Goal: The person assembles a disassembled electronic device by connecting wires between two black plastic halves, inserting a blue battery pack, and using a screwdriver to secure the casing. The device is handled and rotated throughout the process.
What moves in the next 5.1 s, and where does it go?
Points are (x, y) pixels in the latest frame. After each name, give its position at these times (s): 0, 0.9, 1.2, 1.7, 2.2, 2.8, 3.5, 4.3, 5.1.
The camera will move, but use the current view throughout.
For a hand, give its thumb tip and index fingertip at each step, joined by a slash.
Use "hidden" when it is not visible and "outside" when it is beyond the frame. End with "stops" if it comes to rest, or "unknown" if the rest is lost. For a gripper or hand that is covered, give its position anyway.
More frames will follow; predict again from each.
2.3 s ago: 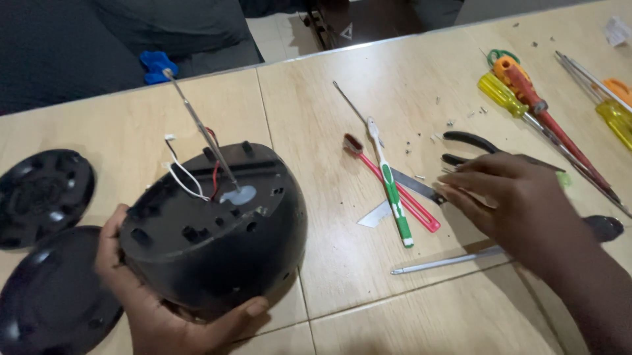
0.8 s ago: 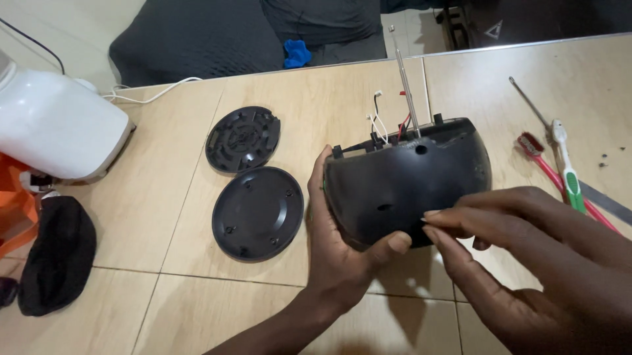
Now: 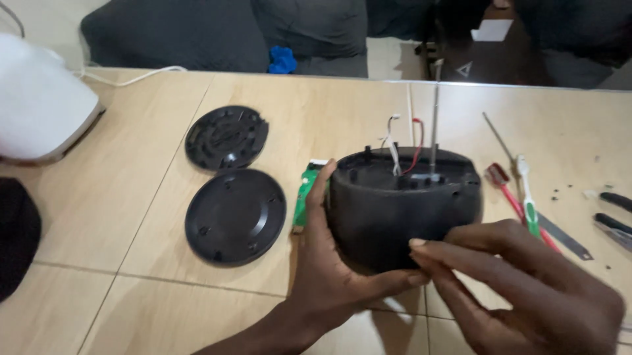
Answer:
black round device casing with antenna: (405, 207) (411, 208) (416, 206) (407, 204) (425, 200) (426, 198) (421, 203) (419, 204) (412, 206)
small silver screw: hidden hidden (407, 246) (442, 244) (472, 246) (477, 232) (459, 246) (457, 245) (474, 245)
left hand: (414, 273)/(328, 158) (417, 271)/(332, 169) (412, 267)/(339, 173) (400, 260)/(334, 169) (398, 254)/(346, 206) (421, 277)/(343, 168) (427, 298)/(351, 168) (425, 288)/(352, 170) (417, 282)/(343, 181)
right hand: (425, 258)/(419, 243) (442, 269)/(412, 253) (442, 272)/(421, 253) (456, 250)/(459, 242) (486, 251)/(484, 249) (488, 245)/(484, 236) (465, 256)/(473, 242) (462, 259)/(465, 243) (485, 258)/(489, 241)

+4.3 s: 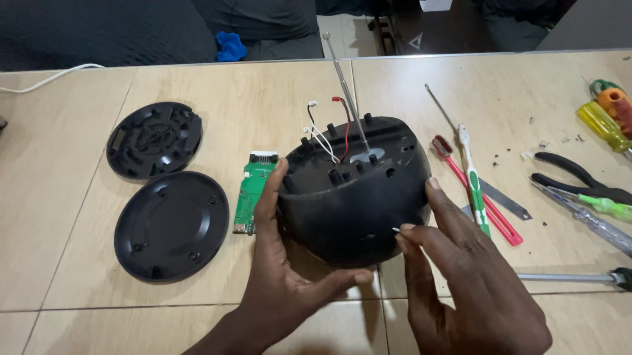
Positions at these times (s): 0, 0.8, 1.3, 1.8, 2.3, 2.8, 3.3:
small silver screw: (396, 230) (409, 230) (379, 222) (395, 228) (377, 235) (375, 235) hidden
left hand: (364, 282)/(282, 164) (358, 275)/(277, 176) (357, 278)/(283, 176) (360, 275)/(284, 175) (358, 269)/(287, 171) (359, 272)/(288, 172) (355, 269)/(281, 170)
right hand: (402, 244)/(403, 228) (421, 242)/(422, 225) (394, 238)/(386, 231) (406, 240)/(408, 231) (386, 239)/(389, 226) (382, 234)/(381, 222) (370, 255)/(390, 222)

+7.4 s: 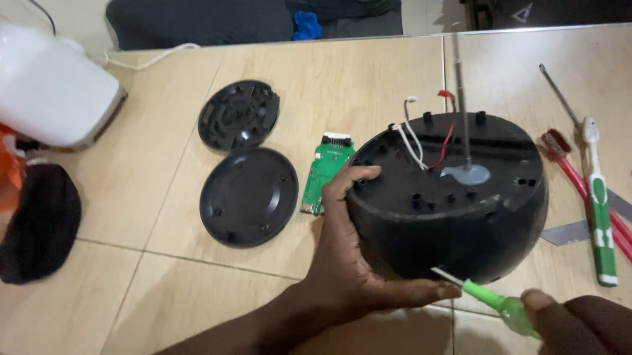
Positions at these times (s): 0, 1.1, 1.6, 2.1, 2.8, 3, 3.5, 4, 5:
black round device casing with antenna: (447, 197) (435, 191) (414, 184) (429, 186) (420, 185) (416, 184) (411, 182) (421, 183) (413, 189)
green translucent screwdriver: (506, 306) (514, 281) (501, 280) (491, 287) (525, 280) (505, 283) (500, 282) (498, 291) (508, 295)
left hand: (441, 294)/(371, 168) (437, 292)/(389, 179) (427, 270)/(358, 158) (434, 274)/(374, 164) (428, 283)/(378, 173) (426, 278)/(372, 172) (424, 271)/(373, 172) (433, 271)/(387, 182) (433, 284)/(376, 183)
right hand: (539, 324)/(536, 290) (511, 277)/(521, 326) (505, 299)/(504, 255) (488, 307)/(495, 262) (526, 315)/(521, 273) (489, 296)/(505, 268) (491, 296)/(505, 266) (500, 293)/(509, 278) (490, 299)/(505, 293)

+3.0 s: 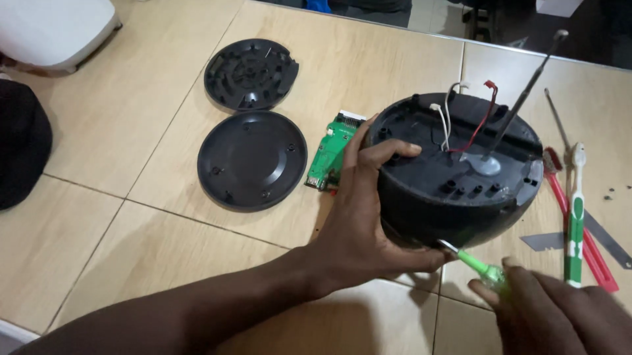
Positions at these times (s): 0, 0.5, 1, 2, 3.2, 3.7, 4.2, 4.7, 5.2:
green translucent screwdriver: (496, 278) (494, 277) (486, 285) (493, 290) hidden (488, 282) (490, 292) (478, 283) (494, 286)
left hand: (446, 260)/(412, 153) (444, 254)/(414, 153) (448, 256)/(425, 165) (446, 267)/(415, 164) (446, 265)/(410, 160) (444, 268)/(416, 157) (448, 267)/(411, 152) (436, 264)/(411, 166) (436, 267)/(412, 160)
right hand: (479, 288)/(498, 265) (482, 288)/(502, 263) (488, 288)/(498, 275) (475, 293)/(491, 288) unknown

